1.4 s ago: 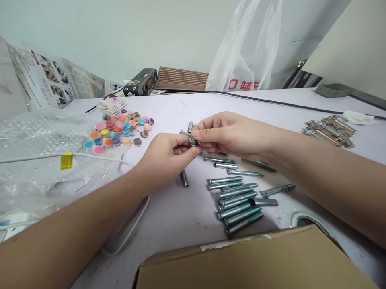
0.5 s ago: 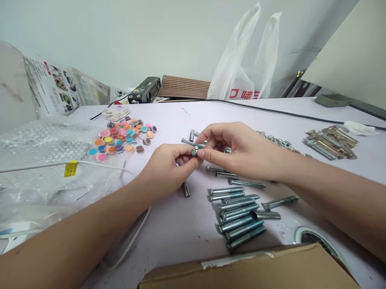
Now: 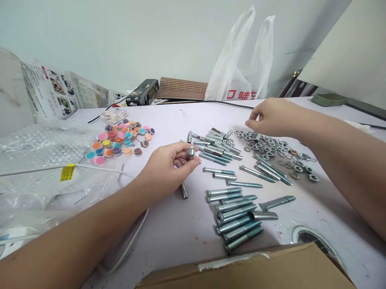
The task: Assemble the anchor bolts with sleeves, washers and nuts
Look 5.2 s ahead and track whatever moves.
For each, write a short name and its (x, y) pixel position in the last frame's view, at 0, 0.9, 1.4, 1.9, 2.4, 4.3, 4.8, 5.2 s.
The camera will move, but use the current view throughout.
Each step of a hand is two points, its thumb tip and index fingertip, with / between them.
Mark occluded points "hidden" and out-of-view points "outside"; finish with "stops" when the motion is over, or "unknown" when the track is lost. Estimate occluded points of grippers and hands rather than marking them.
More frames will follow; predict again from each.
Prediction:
steel anchor bolt: (256, 174) (256, 174) (256, 174) (256, 174) (256, 174) (256, 174) (252, 172) (237, 171)
left hand: (203, 160)/(197, 154) (202, 161)/(200, 165) (200, 161)/(199, 164) (203, 162)/(200, 166) (204, 163)/(199, 167) (201, 161)/(195, 170) (190, 159)/(181, 175) (172, 197)/(193, 194)
right hand: (251, 121)/(253, 126) (201, 151)/(196, 160) (198, 155)/(192, 154) (224, 117)/(245, 160) (226, 122)/(250, 163) unknown

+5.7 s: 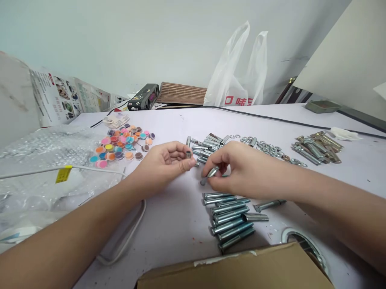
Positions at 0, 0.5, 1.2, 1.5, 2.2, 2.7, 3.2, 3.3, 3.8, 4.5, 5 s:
steel anchor bolt: (210, 174) (196, 171) (202, 169) (195, 170) stops
steel expansion sleeve: (188, 154) (196, 147) (194, 164) (193, 171) stops
small steel washer: hidden hidden hidden hidden hidden hidden hidden (240, 153) (219, 155) (193, 166) (194, 168)
left hand: (199, 162)/(192, 157) (207, 159)/(198, 145) (205, 173)/(196, 167) (206, 180)/(193, 173) (203, 177)/(191, 174) (203, 176)/(191, 174) (204, 176)/(191, 173) (204, 176)/(191, 173) (202, 176)/(192, 174) (198, 176)/(191, 175) (201, 176)/(191, 173)
right hand: (213, 180)/(203, 184) (200, 181)/(210, 183) (212, 169)/(215, 173) (240, 142)/(237, 147) (231, 143)/(235, 151) (239, 140)/(248, 149) (243, 153)/(244, 153) (245, 156)/(243, 155) (219, 157)/(226, 158) (198, 166)/(198, 182) (252, 129)/(260, 135)

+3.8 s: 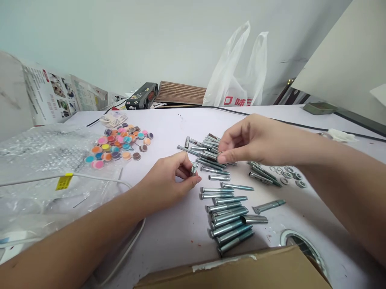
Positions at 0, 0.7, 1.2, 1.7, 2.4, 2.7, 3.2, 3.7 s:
small steel washer: (219, 156) (192, 167) (193, 168) (193, 170) (193, 171) (194, 168) stops
steel hex nut: hidden hidden hidden (247, 148) (197, 167) (196, 165) stops
left hand: (201, 177)/(191, 174) (197, 177)/(190, 176) (200, 177)/(190, 174) (197, 178)/(199, 179) (200, 178)/(196, 185) (202, 179)/(192, 186) (200, 175)/(196, 179) (200, 175)/(196, 179)
right hand: (219, 158)/(226, 159) (197, 167)/(197, 184) (251, 130)/(260, 135) (247, 146)/(263, 148) (206, 169)/(203, 183) (198, 171)/(198, 170) (200, 160)/(206, 177) (201, 154)/(226, 187)

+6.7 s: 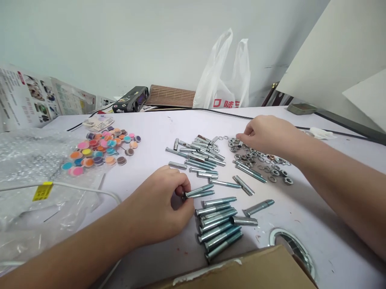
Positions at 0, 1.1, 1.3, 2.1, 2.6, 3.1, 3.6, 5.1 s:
steel anchor bolt: (200, 194) (188, 167) (189, 167) (188, 168) (187, 168) (188, 172) (186, 170) (185, 170)
steel expansion sleeve: hidden (201, 160) (203, 146) (188, 170) (187, 171) (187, 174) (185, 173) (184, 172)
small steel washer: hidden hidden hidden hidden hidden hidden (230, 150) (185, 171)
left hand: (190, 200)/(187, 198) (194, 180)/(195, 182) (194, 180)/(196, 182) (186, 178)/(187, 180) (193, 177)/(190, 166) (192, 181)/(190, 177) (194, 177)/(191, 172) (193, 174)/(191, 179)
right hand: (235, 138)/(252, 142) (197, 162)/(192, 161) (194, 143)/(200, 157) (208, 140)/(203, 135) (232, 144)/(243, 148) (233, 143)/(241, 147) (232, 150)/(237, 152) (215, 131)/(219, 143)

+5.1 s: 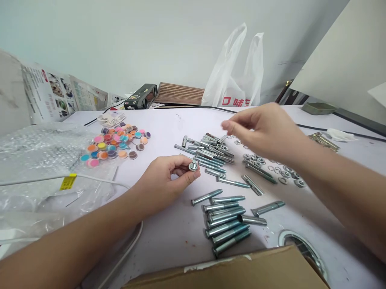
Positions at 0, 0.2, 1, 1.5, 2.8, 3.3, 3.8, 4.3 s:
steel anchor bolt: (194, 166) (194, 167) (193, 166) (193, 166) (195, 165) (263, 153) (317, 144) hidden
steel expansion sleeve: (192, 169) (192, 169) hidden hidden hidden hidden (318, 146) hidden
left hand: (202, 171)/(199, 175) (203, 172)/(198, 176) (201, 175)/(198, 176) (202, 174)/(192, 179) (200, 178)/(199, 175) stops
right hand: (225, 129)/(228, 141) (239, 134)/(244, 140) (203, 163)/(190, 167) (194, 171)/(192, 161) (198, 170)/(194, 168) unknown

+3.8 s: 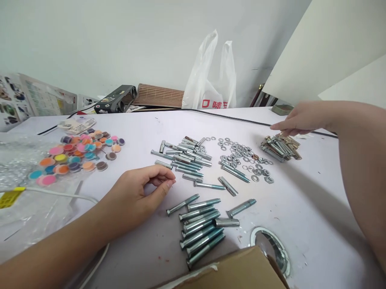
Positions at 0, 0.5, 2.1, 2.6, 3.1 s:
steel anchor bolt: (234, 173) (229, 170) (165, 180) (171, 177) (170, 180)
steel expansion sleeve: (227, 222) (227, 222) hidden (196, 192) (175, 173)
left hand: (173, 182)/(173, 181) (171, 182)/(174, 183) (180, 186)/(174, 187) (181, 188)/(175, 194) (180, 187)/(175, 196)
right hand: (272, 123)/(287, 129) (250, 173)/(252, 171) unknown

